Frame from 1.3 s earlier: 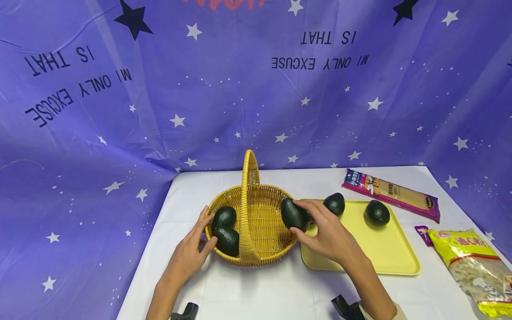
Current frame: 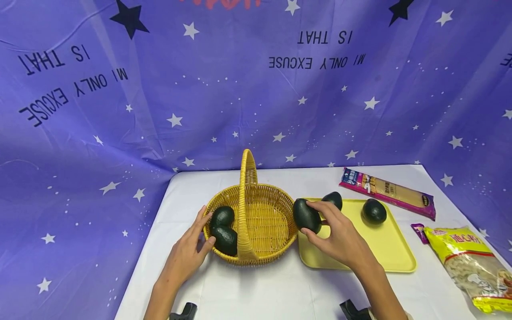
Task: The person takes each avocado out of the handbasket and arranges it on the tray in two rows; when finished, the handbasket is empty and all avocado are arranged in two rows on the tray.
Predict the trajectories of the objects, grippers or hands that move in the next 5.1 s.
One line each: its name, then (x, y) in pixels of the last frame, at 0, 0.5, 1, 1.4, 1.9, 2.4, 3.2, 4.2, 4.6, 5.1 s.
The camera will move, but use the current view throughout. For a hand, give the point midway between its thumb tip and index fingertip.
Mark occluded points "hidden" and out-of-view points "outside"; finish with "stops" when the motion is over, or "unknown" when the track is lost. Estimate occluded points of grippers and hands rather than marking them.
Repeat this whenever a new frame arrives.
dark green avocado: (306, 216) (312, 219) (315, 222) (318, 226) (319, 232) (319, 235) (317, 239) (308, 241) stops
right hand: (305, 219) (311, 220) (314, 223) (317, 227) (318, 233) (318, 237) stops

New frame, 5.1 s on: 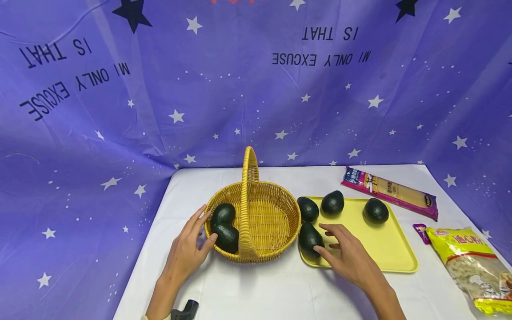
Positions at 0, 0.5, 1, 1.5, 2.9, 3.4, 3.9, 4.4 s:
right hand: (317, 238) (318, 234) (315, 230) (309, 226) (291, 224) (278, 223) (269, 226) (257, 229)

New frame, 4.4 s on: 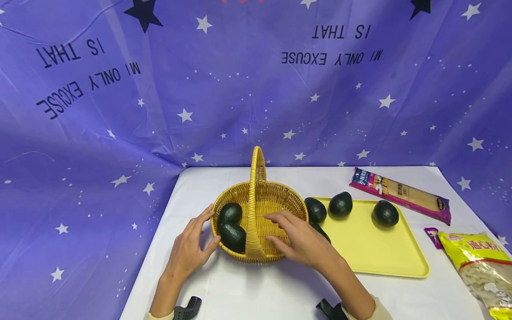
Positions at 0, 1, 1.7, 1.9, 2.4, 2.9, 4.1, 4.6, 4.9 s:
right hand: (264, 229) (256, 231) (256, 235) (252, 235) (240, 232) (234, 236) (231, 237) (236, 236) (240, 235)

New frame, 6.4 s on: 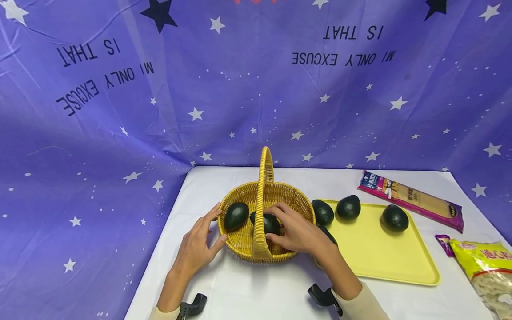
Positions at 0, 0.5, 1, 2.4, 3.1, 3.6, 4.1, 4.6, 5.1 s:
dark green avocado: (265, 224) (268, 224) (272, 221) (283, 216) (291, 215) (299, 215) (304, 215) (311, 215) (317, 215)
right hand: (264, 226) (266, 225) (269, 222) (281, 218) (289, 217) (297, 216) (302, 216) (311, 217) (318, 216)

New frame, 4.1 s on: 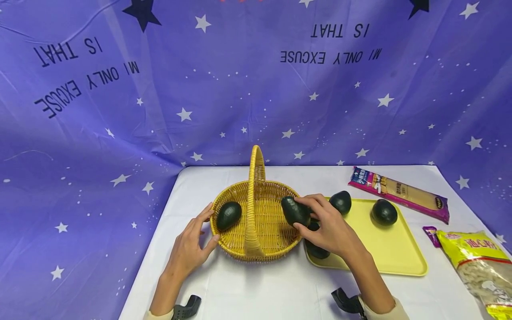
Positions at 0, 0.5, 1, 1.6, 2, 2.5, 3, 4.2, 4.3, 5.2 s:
dark green avocado: (296, 212) (303, 212) (309, 212) (318, 212) (323, 214) (328, 215) (336, 217) (345, 227) (345, 227) (346, 232)
right hand: (294, 214) (302, 214) (309, 214) (319, 213) (325, 215) (329, 217) (336, 219) (344, 228) (345, 229) (345, 235)

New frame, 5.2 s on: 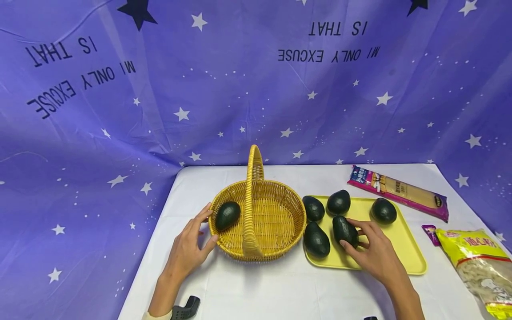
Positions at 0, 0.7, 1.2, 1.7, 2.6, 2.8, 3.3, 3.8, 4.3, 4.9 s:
dark green avocado: (345, 231) (345, 232) (334, 228) stops
right hand: (344, 234) (346, 233) (343, 235) (345, 234) (344, 230) (342, 228) (336, 224) (328, 222) (319, 221) (315, 220)

